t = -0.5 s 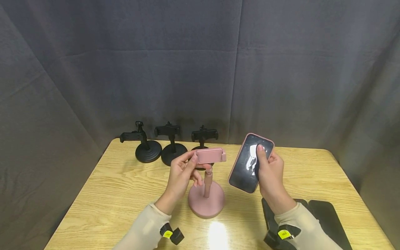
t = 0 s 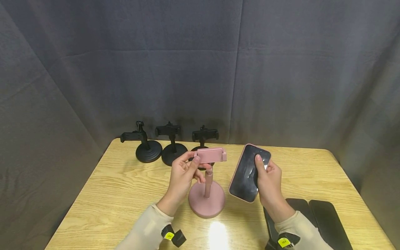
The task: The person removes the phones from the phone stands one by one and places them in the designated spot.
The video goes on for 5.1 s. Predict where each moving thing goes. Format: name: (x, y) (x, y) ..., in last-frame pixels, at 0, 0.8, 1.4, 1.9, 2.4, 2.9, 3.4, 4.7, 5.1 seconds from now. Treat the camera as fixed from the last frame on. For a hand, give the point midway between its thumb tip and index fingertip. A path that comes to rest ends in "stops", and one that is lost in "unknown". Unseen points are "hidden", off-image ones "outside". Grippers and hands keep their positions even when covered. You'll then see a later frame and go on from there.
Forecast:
pink phone stand: (209, 181) (213, 173) (216, 168) (219, 164) (225, 161) (228, 157) (228, 155) (233, 151) (235, 151)
phone in pink case: (249, 173) (250, 179) (253, 183) (257, 187) (261, 193) (262, 196) (262, 198) (263, 202) (263, 203)
left hand: (203, 154) (205, 146) (208, 140) (211, 136) (218, 133) (222, 132) (223, 129) (228, 125) (232, 125)
right hand: (253, 154) (252, 161) (253, 164) (257, 167) (260, 172) (260, 175) (260, 177) (260, 181) (261, 181)

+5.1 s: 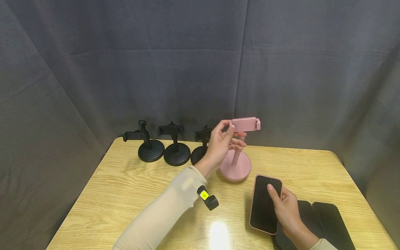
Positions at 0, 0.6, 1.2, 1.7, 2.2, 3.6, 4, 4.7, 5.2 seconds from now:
phone in pink case: (266, 204) (267, 206) (266, 207) (267, 209) (267, 213) (263, 220) (264, 220) (261, 220) (260, 221)
right hand: (263, 182) (264, 183) (263, 184) (264, 185) (262, 190) (256, 196) stops

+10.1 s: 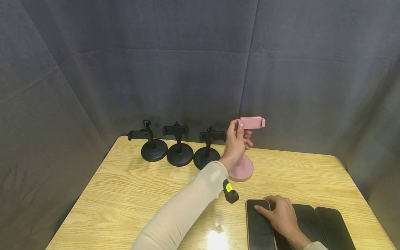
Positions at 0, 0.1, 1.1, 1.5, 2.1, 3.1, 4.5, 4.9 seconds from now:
left hand: (241, 122) (241, 122) (241, 122) (241, 122) (241, 122) (239, 126) (235, 142) (235, 146)

